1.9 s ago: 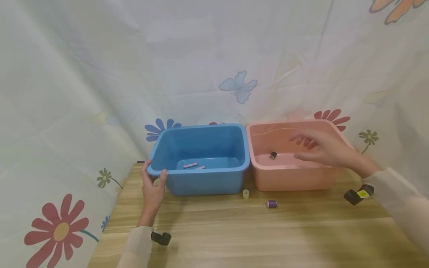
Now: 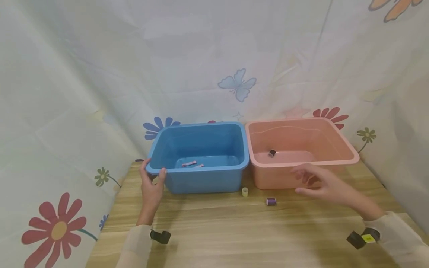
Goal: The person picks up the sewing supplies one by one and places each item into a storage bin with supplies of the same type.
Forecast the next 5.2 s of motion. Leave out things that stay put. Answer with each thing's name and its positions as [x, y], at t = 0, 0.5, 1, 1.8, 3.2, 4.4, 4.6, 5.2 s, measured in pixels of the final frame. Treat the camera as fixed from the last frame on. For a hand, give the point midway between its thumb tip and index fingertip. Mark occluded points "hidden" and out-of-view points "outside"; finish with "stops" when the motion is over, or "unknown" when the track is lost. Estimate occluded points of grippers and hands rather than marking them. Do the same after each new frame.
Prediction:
right hand: [287, 181] [277, 189] [273, 194] [269, 198] [267, 200] [268, 200] stops

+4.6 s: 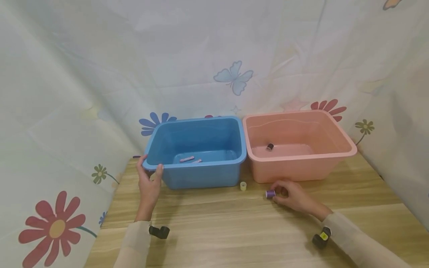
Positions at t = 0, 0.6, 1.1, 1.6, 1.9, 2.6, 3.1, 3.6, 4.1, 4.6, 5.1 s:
purple thread spool: [270, 194] [272, 194] [273, 192] [275, 191] [276, 190] [277, 185] [279, 181] [283, 176] [286, 169] [289, 161] [291, 150]
right hand: [267, 194] [268, 194] [270, 193] [271, 191] [272, 190] [274, 185] [276, 181] [280, 177] [283, 170] [286, 162] [288, 152]

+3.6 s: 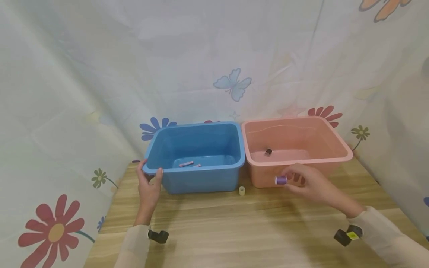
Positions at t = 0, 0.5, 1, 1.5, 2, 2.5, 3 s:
purple thread spool: [281, 180] [284, 173] [286, 165] [289, 154] [290, 142] [288, 133] [286, 125]
right hand: [278, 181] [281, 173] [283, 166] [285, 156] [287, 144] [285, 136] [282, 127]

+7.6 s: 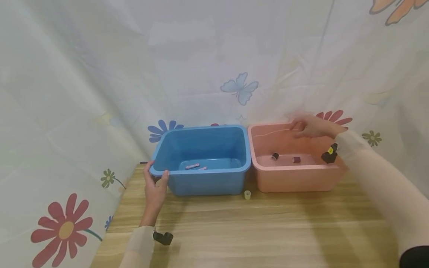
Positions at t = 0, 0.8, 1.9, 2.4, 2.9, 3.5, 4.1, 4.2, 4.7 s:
right hand: [285, 134] [286, 131] [282, 137] [277, 145] [274, 156] [271, 165] [266, 173] [264, 175] [260, 183]

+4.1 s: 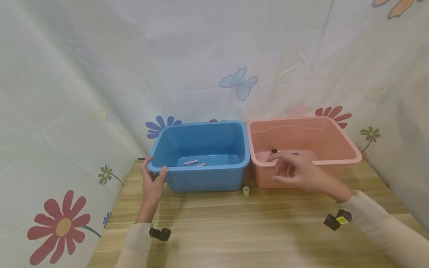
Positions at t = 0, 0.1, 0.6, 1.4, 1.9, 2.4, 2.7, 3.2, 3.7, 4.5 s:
right hand: [264, 170] [263, 171] [259, 180] [249, 188] [244, 190] stops

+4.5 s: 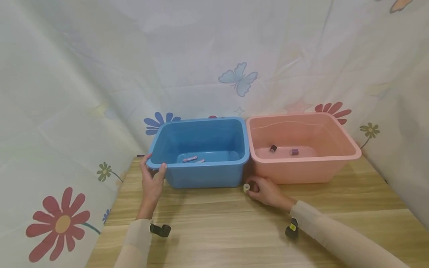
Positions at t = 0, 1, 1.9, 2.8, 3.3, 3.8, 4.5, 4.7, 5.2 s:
pale yellow thread spool: [246, 188] [249, 188] [250, 188] [253, 183] [255, 178] [259, 170] [263, 158] [265, 153] [268, 145]
right hand: [241, 188] [243, 188] [245, 188] [247, 183] [250, 178] [253, 172] [258, 159] [261, 156] [264, 149]

